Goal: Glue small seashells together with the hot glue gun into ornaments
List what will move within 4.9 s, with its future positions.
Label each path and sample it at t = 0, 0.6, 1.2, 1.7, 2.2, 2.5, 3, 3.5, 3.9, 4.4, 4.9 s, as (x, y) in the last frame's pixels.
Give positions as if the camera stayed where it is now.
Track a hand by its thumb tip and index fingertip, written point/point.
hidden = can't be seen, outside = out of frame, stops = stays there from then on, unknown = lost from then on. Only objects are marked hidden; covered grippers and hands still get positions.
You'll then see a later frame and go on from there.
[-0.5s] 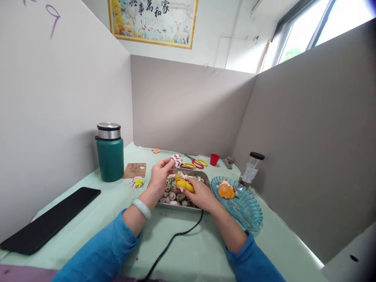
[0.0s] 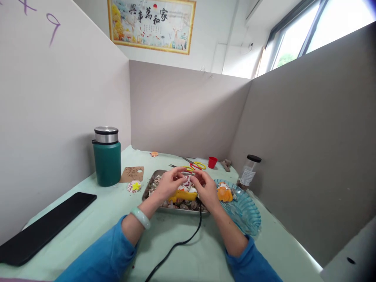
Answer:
white and red patterned shell ornament: (187, 179) (187, 179) (188, 178) (188, 178) (186, 181) (186, 181) (188, 175) (189, 172) (188, 170) (190, 162) (187, 167)
left hand: (188, 179)/(188, 170) (190, 180)/(187, 181) (189, 179)/(186, 181) (189, 180)/(187, 180) (188, 179)/(185, 182) (188, 179)/(186, 182) (186, 177)/(185, 178) (183, 173)/(185, 168) (184, 169)/(186, 174) (188, 163)/(189, 160) (189, 168)/(187, 169)
right hand: (192, 177)/(192, 173) (191, 177)/(191, 176) (190, 179)/(189, 179) (189, 179)/(189, 180) (188, 181)/(190, 185) (189, 181)/(189, 182) (192, 179)/(192, 173) (193, 178)/(192, 172) (195, 179)/(189, 171) (190, 163)/(189, 163) (189, 166)/(189, 167)

